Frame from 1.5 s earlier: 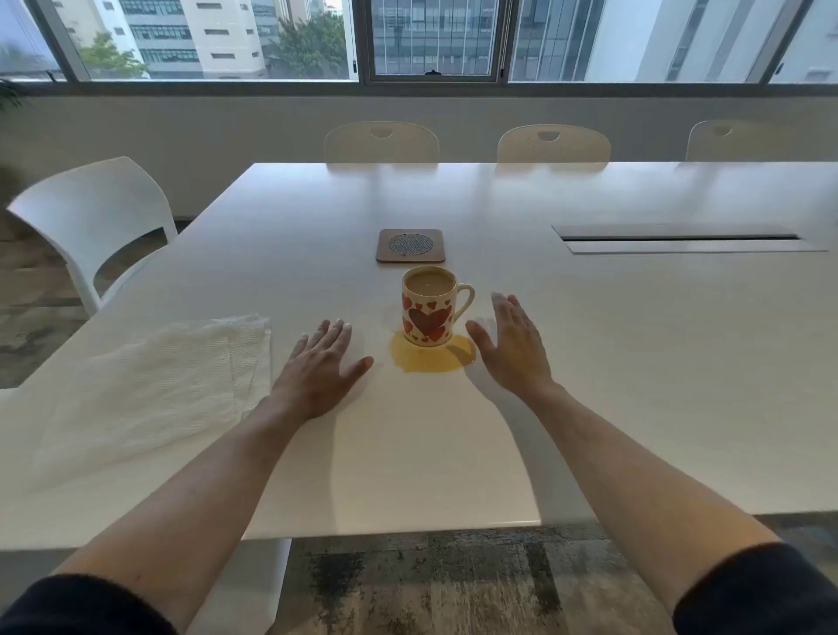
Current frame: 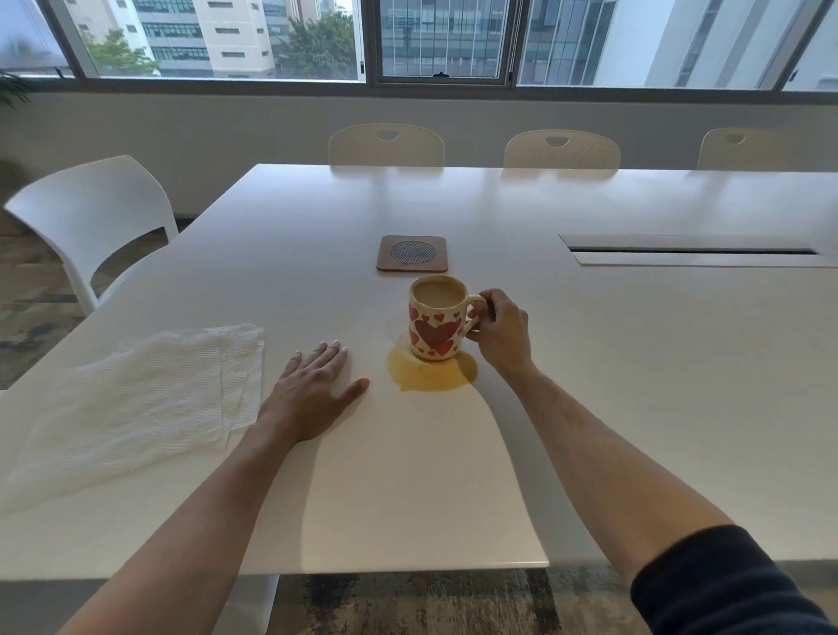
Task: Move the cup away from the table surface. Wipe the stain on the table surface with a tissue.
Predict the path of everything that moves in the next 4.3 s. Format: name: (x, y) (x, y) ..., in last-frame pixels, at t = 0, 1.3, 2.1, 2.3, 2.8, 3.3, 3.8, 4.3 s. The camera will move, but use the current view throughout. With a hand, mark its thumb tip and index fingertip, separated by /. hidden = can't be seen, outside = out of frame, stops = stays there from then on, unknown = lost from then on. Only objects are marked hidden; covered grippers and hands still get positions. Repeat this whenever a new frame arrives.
mug with red hearts: (437, 318) (565, 302) (565, 304) (555, 304) stops
left hand: (363, 377)/(342, 342) (364, 379)/(342, 342) (364, 378)/(341, 343) (363, 378)/(340, 344) (335, 374)/(330, 360) (249, 388)/(238, 368) (204, 394)/(199, 394) (195, 386)/(191, 395)
right hand: (481, 312)/(475, 307) (597, 309)/(602, 303) (602, 304)/(600, 303) (614, 308)/(611, 301) (553, 280)/(549, 279) (326, 369)/(334, 360) (289, 409)/(302, 375) (289, 409)/(302, 374)

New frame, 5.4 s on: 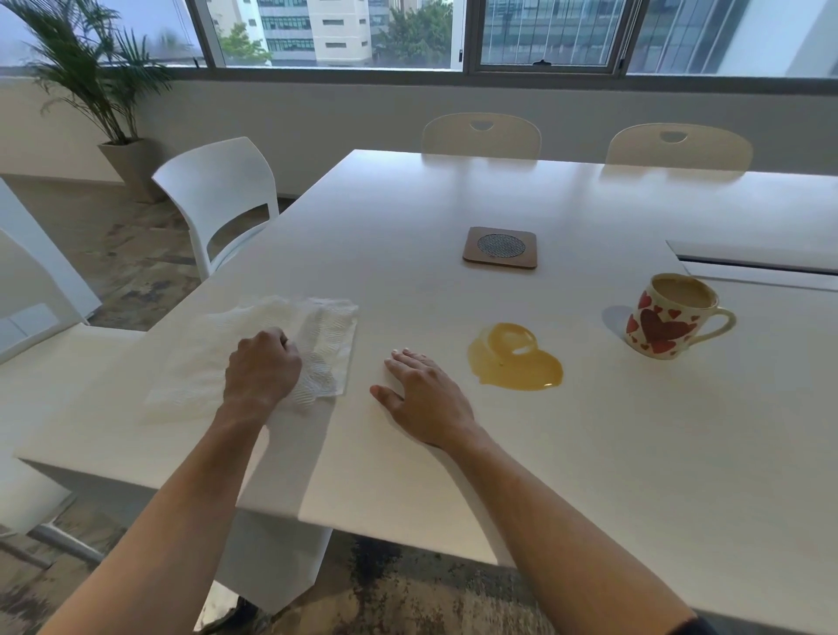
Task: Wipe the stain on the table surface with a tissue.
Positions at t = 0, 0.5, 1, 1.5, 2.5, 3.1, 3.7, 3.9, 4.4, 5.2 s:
white tissue sheet: (246, 354) (310, 290) (454, 349) (496, 352) (563, 368) (558, 374) (530, 366) (523, 364) (522, 361) (499, 349)
left hand: (286, 338)/(284, 347) (314, 248)/(323, 260) (463, 266)/(475, 278) (497, 288)/(505, 301) (424, 343)/(419, 340) stops
right hand: (376, 384)/(388, 354) (396, 344)/(403, 325) (511, 296)/(441, 307) (519, 327)/(511, 302) (573, 343)/(601, 319) (550, 365)/(563, 338) (522, 358)/(534, 330) (513, 355)/(526, 328) (538, 340)/(535, 334) (509, 345)/(506, 354)

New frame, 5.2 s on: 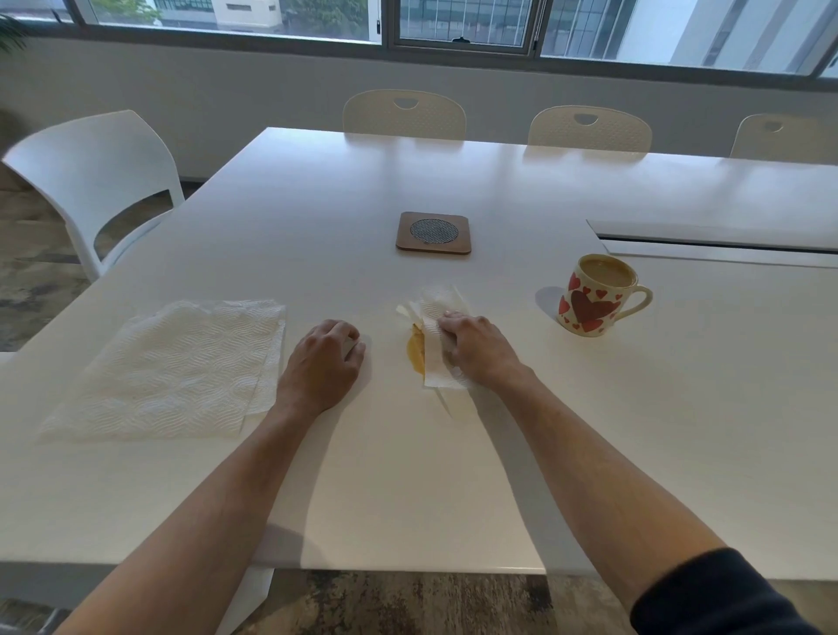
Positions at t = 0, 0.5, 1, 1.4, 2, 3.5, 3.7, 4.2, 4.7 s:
white tissue sheet: (440, 340) (418, 345) (410, 366) (426, 377) (446, 381) (489, 338) (487, 334) (496, 330) (472, 324)
left hand: (359, 343)/(355, 339) (359, 342)/(355, 338) (357, 345)/(354, 337) (357, 344)/(352, 324) (353, 344)/(341, 323) stops
right hand: (449, 336)/(447, 345) (434, 356)/(421, 350) (425, 380)/(396, 353) (429, 379)/(421, 376) (453, 391)/(446, 370) (494, 352)/(509, 339) (498, 346)/(504, 339) (519, 333)/(507, 326) (485, 332)/(477, 319)

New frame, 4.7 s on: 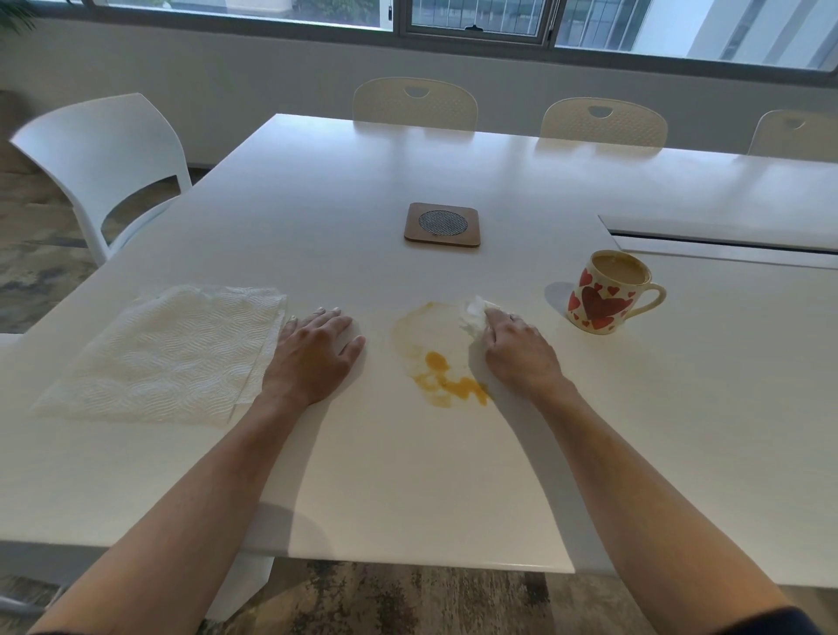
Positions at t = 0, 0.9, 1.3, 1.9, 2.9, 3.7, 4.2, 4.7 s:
white tissue sheet: (481, 318) (431, 300) (386, 314) (386, 355) (491, 344) (427, 378) (507, 357) (488, 379)
right hand: (494, 327)/(486, 314) (447, 313)/(428, 297) (409, 325)/(379, 318) (411, 363)/(382, 357) (506, 357)/(497, 358) (451, 390)/(423, 385) (518, 358)/(498, 350) (493, 375)/(501, 399)

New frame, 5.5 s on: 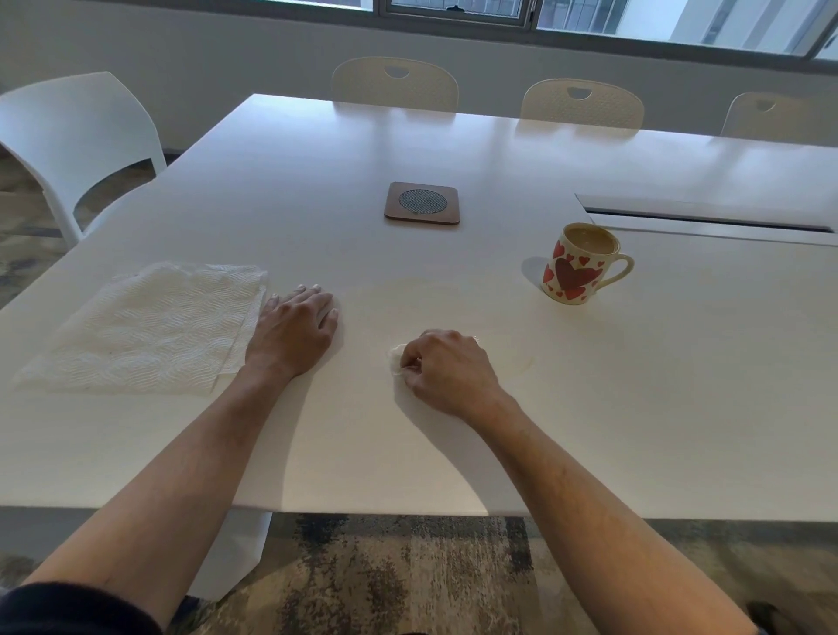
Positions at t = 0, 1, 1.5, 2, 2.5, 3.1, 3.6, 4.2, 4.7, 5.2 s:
white tissue sheet: (399, 357) (502, 343) (503, 334) (504, 327) (505, 320) hidden hidden hidden (424, 377) (450, 320)
right hand: (405, 362)/(404, 369) (501, 344)/(487, 346) (501, 358)/(501, 365) (411, 369)/(406, 373) (514, 320)/(506, 312) (432, 334)/(421, 336) (435, 291)/(431, 296) (387, 333)/(368, 341) (443, 376)/(423, 383) (462, 320)/(446, 310)

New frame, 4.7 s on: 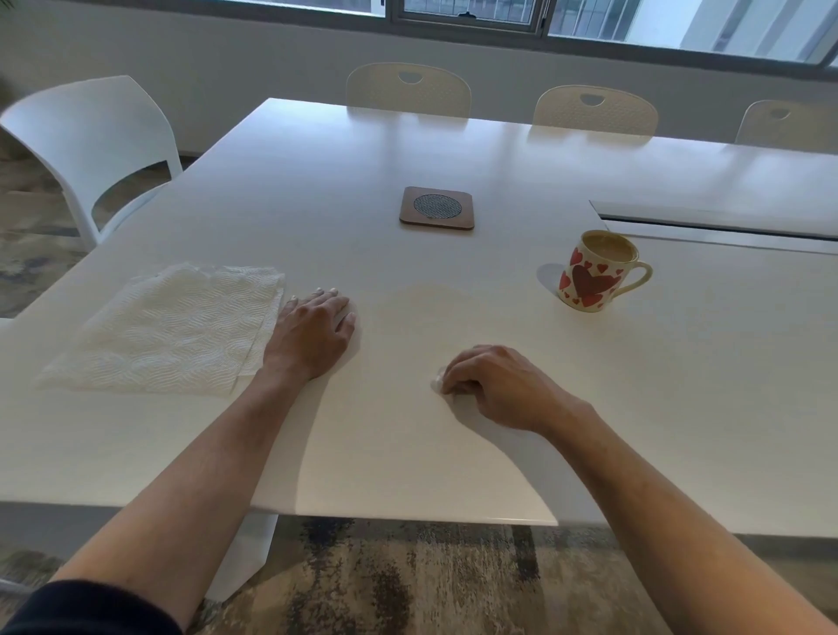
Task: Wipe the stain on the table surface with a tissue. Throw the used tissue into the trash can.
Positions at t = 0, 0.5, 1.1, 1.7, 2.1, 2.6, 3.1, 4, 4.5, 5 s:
white tissue sheet: (441, 382) (467, 326) (456, 377) (419, 404) (422, 382) (355, 407) (179, 495) outside outside (76, 624)
left hand: (349, 313)/(347, 300) (349, 314)/(347, 303) (349, 314)/(347, 306) (348, 316)/(348, 313) (362, 332)/(369, 327) (343, 388)/(351, 381) (143, 508)/(145, 496) outside outside outside
right hand: (461, 382)/(441, 389) (480, 326)/(462, 316) (471, 379)/(454, 382) (422, 391)/(406, 383) (429, 379)/(419, 369) (360, 388)/(351, 382) (167, 498)/(165, 470) outside outside (120, 632)/(114, 614)

